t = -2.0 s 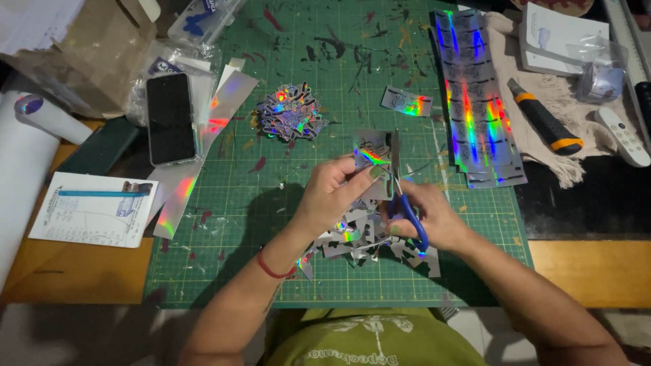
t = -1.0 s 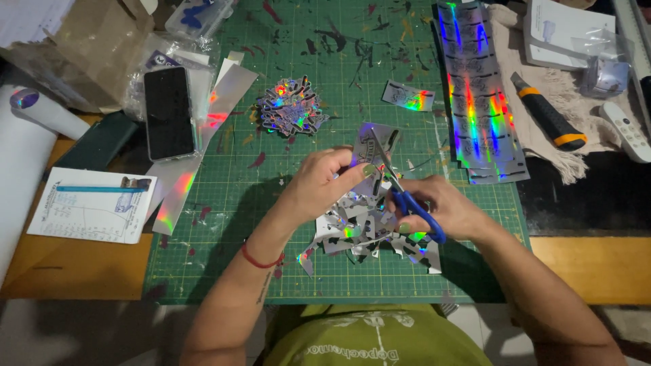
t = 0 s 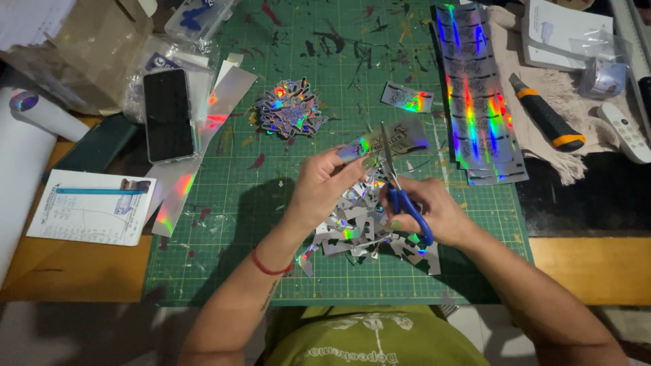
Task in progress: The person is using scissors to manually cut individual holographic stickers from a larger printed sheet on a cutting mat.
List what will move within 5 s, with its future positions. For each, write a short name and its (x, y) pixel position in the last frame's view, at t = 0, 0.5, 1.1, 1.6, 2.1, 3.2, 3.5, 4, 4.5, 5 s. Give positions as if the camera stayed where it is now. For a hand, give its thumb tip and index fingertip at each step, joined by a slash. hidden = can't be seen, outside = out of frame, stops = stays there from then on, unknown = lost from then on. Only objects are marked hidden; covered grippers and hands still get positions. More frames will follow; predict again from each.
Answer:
blue-handled scissors: (398, 190) (396, 194) (401, 189) (403, 185) (406, 181) (390, 194) (389, 199) (394, 200) (393, 202) (400, 196)
holographic sticker piece: (384, 143) (380, 150) (393, 147) (397, 142) (401, 137) (380, 153) (378, 155) (393, 162) (387, 166) (395, 154)
left hand: (366, 168)/(361, 184) (360, 168)/(356, 178) (203, 98)/(168, 73) (185, 100)/(149, 74) (265, 100)/(239, 69) (350, 159)/(348, 167) (352, 160)/(337, 183) (360, 161)/(345, 181) (360, 162)/(338, 182) (384, 177)/(370, 195)
right hand: (383, 226)/(386, 212) (388, 230)/(390, 216) (399, 220)/(392, 214) (403, 217)/(391, 211) (404, 211)/(393, 205) (381, 229)/(381, 216) (378, 236)/(376, 223) (387, 239)/(387, 223) (392, 240)/(394, 228) (400, 243)/(380, 230)

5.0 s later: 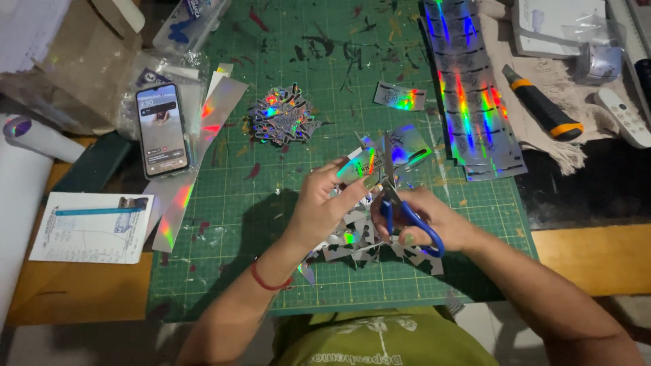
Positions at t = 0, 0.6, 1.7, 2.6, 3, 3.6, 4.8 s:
blue-handled scissors: (393, 196) (393, 196) (405, 202) (401, 205) (390, 203) (396, 205) (396, 209)
holographic sticker piece: (384, 156) (381, 156) (376, 174) (378, 185) (378, 182) (377, 187) (396, 173)
left hand: (376, 179)/(363, 198) (378, 179)/(380, 195) (370, 180)/(357, 193) (362, 181)/(339, 200) (368, 179)/(349, 206) (354, 166)/(349, 181) (379, 186)/(375, 199)
right hand: (395, 244)/(376, 231) (386, 244)/(374, 227) (397, 231)/(392, 224) (403, 239)/(391, 230) (386, 242)/(384, 235) (392, 235)/(402, 227) (394, 236)/(377, 229)

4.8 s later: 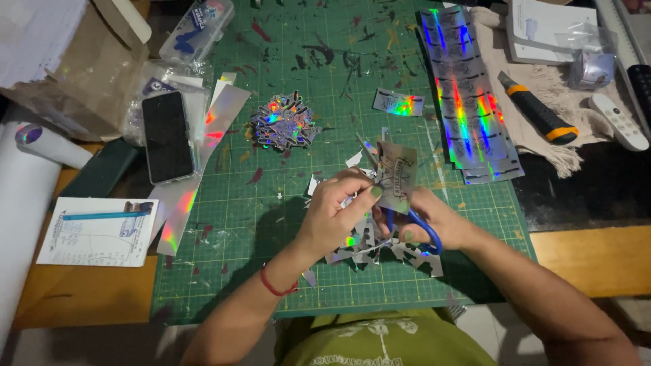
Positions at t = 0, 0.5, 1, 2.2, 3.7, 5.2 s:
holographic sticker piece: (395, 177) (394, 176) (390, 181) (368, 189) (378, 197) (368, 200)
left hand: (378, 189)/(375, 202) (366, 183)/(363, 191) (354, 170)/(354, 176) (356, 170)/(340, 197) (364, 176)/(349, 204) (362, 174)/(351, 201)
right hand: (393, 237)/(377, 231) (389, 236)/(391, 229) (390, 239)/(395, 232) (382, 239)/(379, 233) (381, 244)/(378, 239) (386, 242)/(384, 232)

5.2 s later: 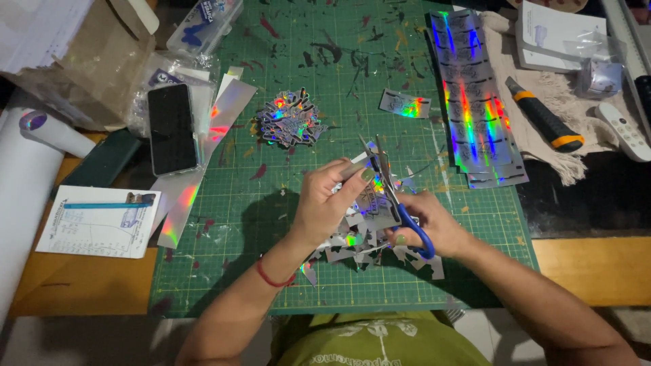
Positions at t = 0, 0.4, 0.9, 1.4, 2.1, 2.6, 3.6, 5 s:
blue-handled scissors: (395, 202) (393, 199) (395, 199) (394, 200) (391, 205) (406, 184) (404, 187) (388, 202)
holographic sticker piece: (374, 198) (372, 201) (372, 201) (356, 203) (342, 206) (356, 151) (350, 154) (357, 140)
left hand: (370, 171)/(357, 199) (369, 172)/(356, 200) (371, 175)/(366, 200) (361, 178)/(366, 188) (351, 188)/(349, 194) (352, 166)/(355, 160) (358, 168)/(347, 188) (357, 165)/(356, 169)
right hand: (390, 241)/(388, 231) (388, 240)/(393, 231) (388, 243)/(395, 233) (385, 242)/(392, 233) (387, 242)/(391, 230) (394, 220)/(394, 214) (390, 223)/(389, 213) (374, 239)/(377, 227)

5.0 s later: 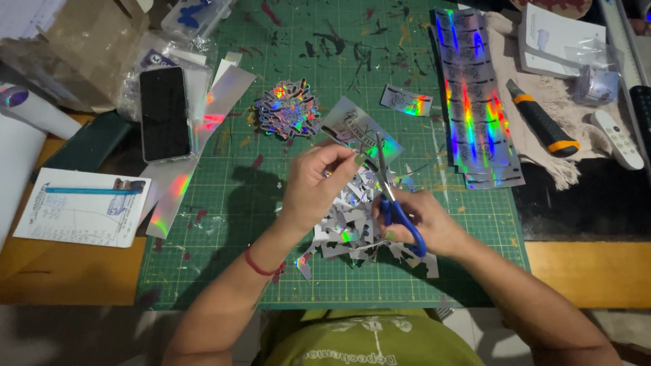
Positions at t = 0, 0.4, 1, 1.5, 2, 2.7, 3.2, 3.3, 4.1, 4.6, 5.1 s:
holographic sticker piece: (362, 133) (363, 133) (366, 140) (373, 142) (360, 161) (357, 163) (357, 155) (356, 154) (358, 166) (350, 163) (360, 171)
left hand: (361, 159)/(359, 163) (359, 159)/(358, 164) (364, 167)/(362, 174) (369, 168)/(368, 178) (370, 185)/(365, 195) (379, 182)/(374, 188) (374, 175)/(373, 166) (374, 176)/(374, 163) (369, 174)/(370, 172) (363, 175)/(354, 188) (376, 180)/(372, 187)
right hand: (375, 235)/(376, 223) (378, 238)/(382, 225) (383, 241)/(382, 227) (390, 243)/(382, 227) (401, 241)/(378, 224) (398, 243)/(381, 225) (396, 241)/(395, 228) (399, 239)/(397, 226) (394, 241)/(382, 225) (397, 243)/(396, 228) (400, 243)/(382, 229)

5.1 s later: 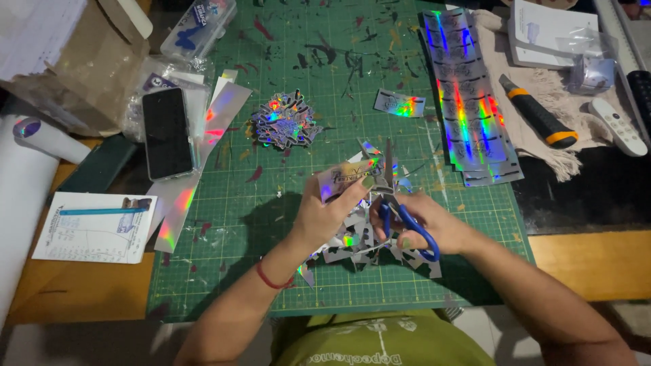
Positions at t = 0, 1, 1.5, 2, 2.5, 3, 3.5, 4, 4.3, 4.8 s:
blue-handled scissors: (393, 201) (394, 199) (394, 199) (394, 196) (411, 190) (394, 199) (396, 202) (395, 201) (396, 197) (399, 195)
holographic sticker piece: (352, 177) (351, 177) (353, 181) (352, 179) (361, 173) (368, 199) (372, 204) (376, 199) (367, 196) (361, 185)
left hand: (367, 184)/(365, 191) (363, 181)/(359, 190) (374, 185)/(376, 193) (368, 187)/(372, 196) (366, 197)/(361, 172) (365, 177)/(365, 184) (369, 180)/(368, 192) (370, 178)/(370, 191) (365, 176)/(363, 184) (359, 172)/(359, 174)
right hand: (393, 245)/(377, 232) (394, 248)/(385, 231) (393, 245)/(374, 230) (396, 242)/(384, 230) (408, 230)/(408, 219) (385, 241)/(391, 229) (399, 243)/(393, 236) (390, 248)/(395, 236) (394, 241)/(390, 228) (397, 236)/(396, 225)

